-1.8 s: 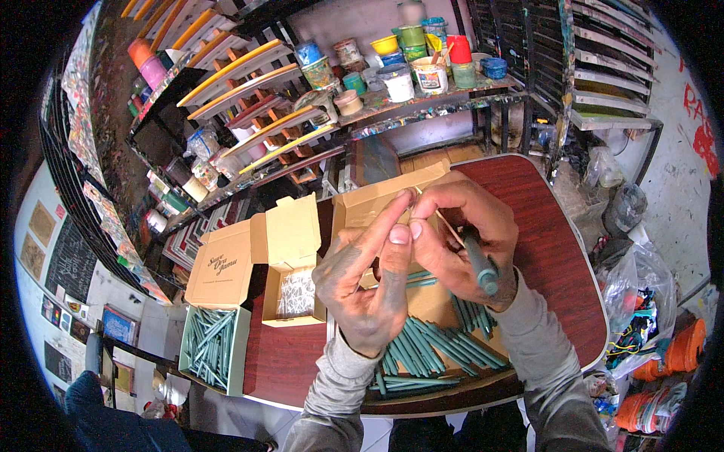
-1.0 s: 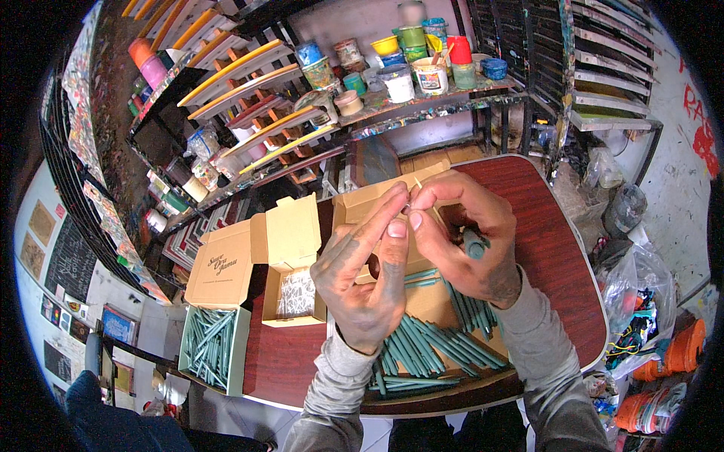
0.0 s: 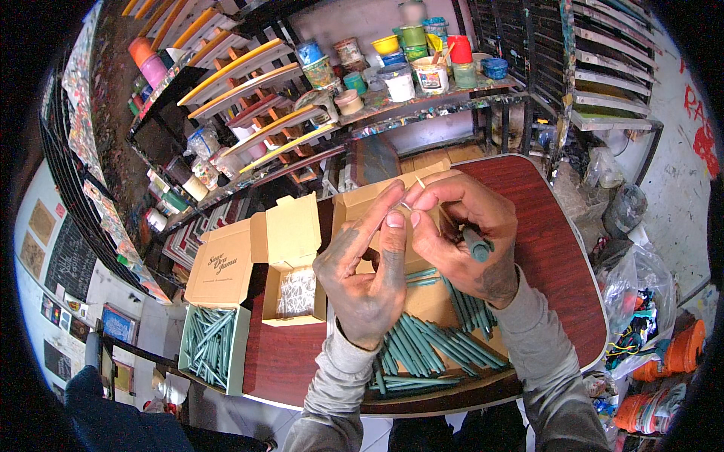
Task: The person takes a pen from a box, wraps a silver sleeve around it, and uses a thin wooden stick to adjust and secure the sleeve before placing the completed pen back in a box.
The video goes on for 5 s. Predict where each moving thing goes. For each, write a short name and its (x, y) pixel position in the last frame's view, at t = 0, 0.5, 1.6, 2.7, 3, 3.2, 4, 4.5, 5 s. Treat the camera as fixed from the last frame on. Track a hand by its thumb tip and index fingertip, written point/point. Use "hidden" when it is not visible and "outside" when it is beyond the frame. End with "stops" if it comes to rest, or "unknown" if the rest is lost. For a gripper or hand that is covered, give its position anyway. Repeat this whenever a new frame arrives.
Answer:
teal pen: (475, 244) (466, 214) (508, 264) (495, 361) (498, 364) (498, 364) (499, 364) (499, 364) (526, 347)
clear sleeve with silver-white lettering: (405, 206) (350, 217) (417, 271) (415, 265) (414, 264) (415, 264) (410, 265) (411, 266) (426, 272)
left hand: (396, 219)/(391, 191) (349, 217)/(374, 220) (417, 303)/(424, 318) (404, 286)/(392, 272) (401, 288)/(387, 271) (401, 289)/(387, 272) (400, 289)/(387, 274) (407, 286)/(390, 276) (413, 295)/(402, 276)
right hand: (411, 223)/(423, 205) (474, 227)/(473, 221) (427, 281)/(425, 265) (438, 282)/(438, 255) (436, 280)/(435, 254) unknown

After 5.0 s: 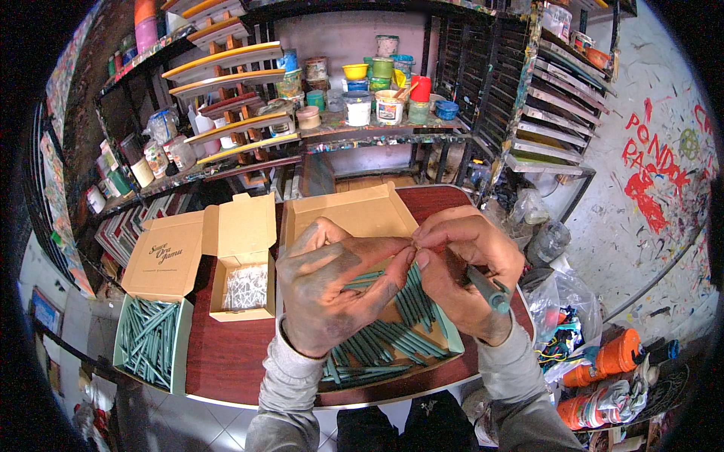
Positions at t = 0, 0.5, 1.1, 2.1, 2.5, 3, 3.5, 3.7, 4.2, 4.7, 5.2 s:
teal pen: (486, 288) (478, 271) (443, 300) (451, 315) (459, 310) (460, 302) (506, 282) (484, 264) (472, 263) (455, 306) (453, 338)
clear sleeve with silver-white lettering: (413, 242) (413, 248) (399, 296) (415, 284) (421, 260) (417, 254) (406, 241) (406, 234) (409, 247) (381, 296) (407, 321)
left hand: (398, 262)/(397, 244) (399, 265)/(399, 250) (402, 267)/(397, 215) (408, 282)/(407, 247) (404, 278)/(408, 253) (402, 271)/(399, 259) (399, 261)/(398, 250) (396, 255)/(395, 241) (388, 249)/(387, 243) (352, 229)/(372, 218) (392, 266)/(401, 244)
right hand: (419, 258)/(428, 237) (423, 267)/(429, 241) (420, 266)/(428, 245) (425, 259)/(439, 243) (431, 254)/(447, 241) (433, 249)/(449, 234) (433, 254)/(442, 222) (417, 255)/(418, 234) (413, 242)/(413, 235) (407, 306)/(393, 249) (454, 328)/(408, 248)

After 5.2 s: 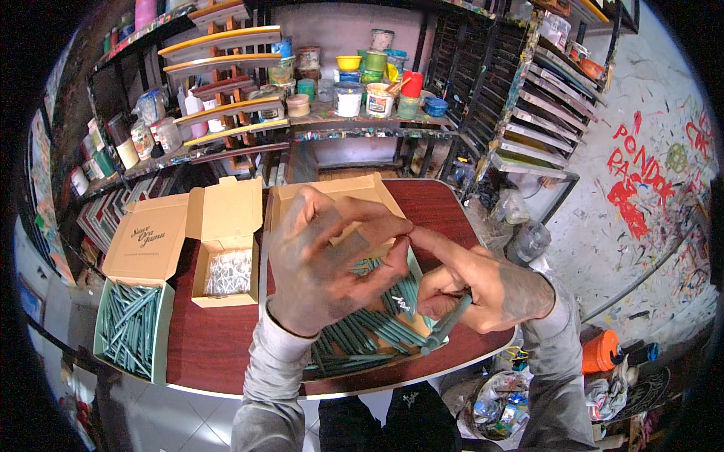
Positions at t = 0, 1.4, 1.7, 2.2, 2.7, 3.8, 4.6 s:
teal pen: (448, 322) (382, 430) hidden hidden hidden (377, 183) (369, 209)
clear sleeve with silver-white lettering: (403, 304) (413, 404) (422, 409) (427, 412) (432, 416) (438, 183) (384, 216)
left hand: (391, 248)/(402, 225) (389, 447)/(370, 424) (344, 437)/(337, 436) (292, 441)/(288, 442) outside/(320, 451) (359, 163)/(364, 141) (360, 196)/(360, 168)
right hand: (447, 313)/(406, 231) (432, 414)/(422, 363) (434, 422)/(436, 397) (388, 417)/(398, 395) (428, 430)/(436, 405) (452, 196)/(441, 173) (396, 218)/(389, 209)

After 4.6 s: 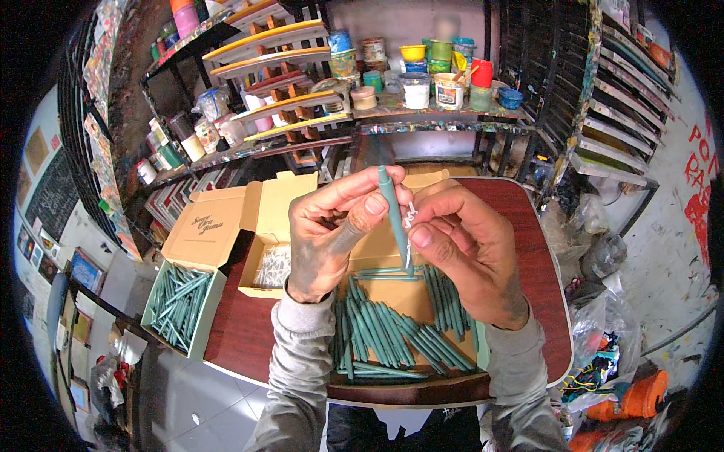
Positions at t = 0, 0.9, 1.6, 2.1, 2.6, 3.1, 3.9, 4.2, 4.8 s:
teal pen: (396, 220) (392, 223) (403, 231) (406, 236) stops
clear sleeve with silver-white lettering: (409, 232) (402, 230) (407, 239) (407, 240) (411, 241) (413, 241) (412, 246) stops
left hand: (383, 206)/(389, 170) (379, 196)/(380, 165) (378, 187)/(383, 163) (375, 185)/(378, 162) (379, 187)/(381, 162) (383, 195)/(388, 168) (388, 200)/(379, 160) (387, 200)/(374, 159) (393, 205)/(373, 157)

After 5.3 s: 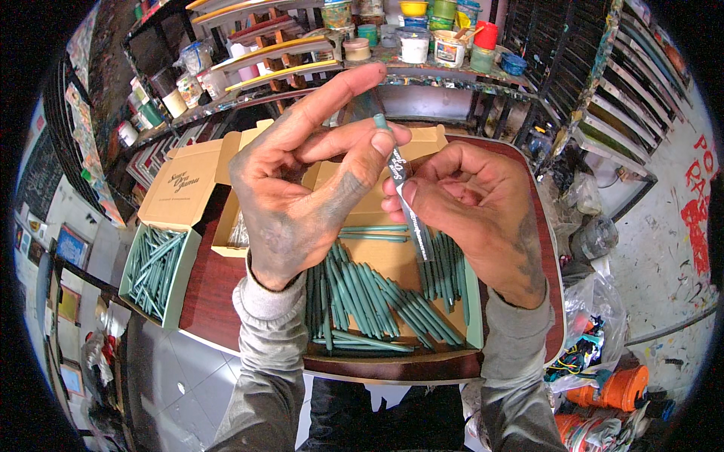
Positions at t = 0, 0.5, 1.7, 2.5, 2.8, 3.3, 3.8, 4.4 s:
teal pen: (404, 186) (404, 189) (398, 178) (396, 175) (391, 180) (391, 173) (377, 170) (365, 168)
clear sleeve with silver-white lettering: (408, 201) (407, 203) (402, 193) (402, 194) (394, 189) (394, 184) (377, 186) (368, 180)
left hand: (384, 141)/(357, 74) (383, 144)/(357, 73) (375, 136)/(352, 68) (396, 152)/(385, 100) (375, 129)/(381, 99) (380, 142)/(381, 95) (383, 140)/(369, 100) (356, 117)/(353, 99)
right hand: (402, 191)/(406, 184) (400, 193)/(408, 186) (402, 185)/(409, 182) (403, 182)/(409, 180) (399, 185)/(400, 178) (394, 183)/(398, 177) (380, 190)/(390, 173) (370, 192)/(373, 186)

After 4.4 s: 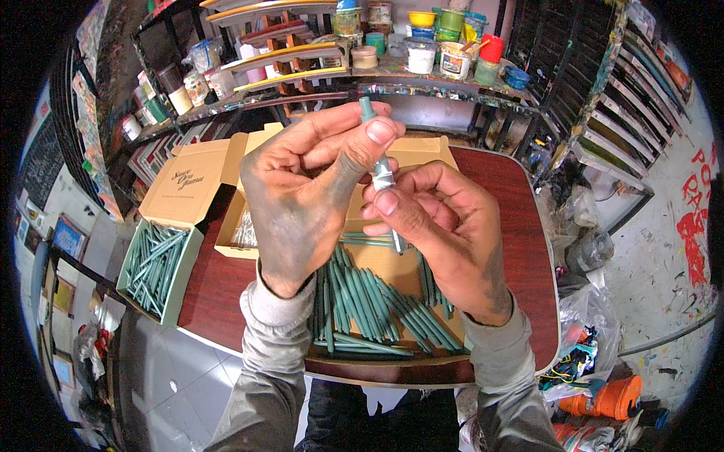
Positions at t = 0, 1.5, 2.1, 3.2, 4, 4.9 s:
teal pen: (384, 176) (393, 174) (404, 175) (388, 166) (374, 163) (375, 158)
clear sleeve with silver-white lettering: (386, 188) (397, 185) (407, 184) (393, 177) (378, 176) (378, 164)
left hand: (380, 128)/(374, 110) (379, 138)/(373, 104) (397, 166)/(383, 104) (382, 141)/(365, 95) (364, 125)/(353, 88) (380, 150)/(384, 131)
right hand: (387, 199)/(388, 194) (404, 204)/(404, 203) (414, 204)/(416, 204) (406, 206)/(403, 201) (398, 207)/(393, 208) (399, 208)/(394, 209)

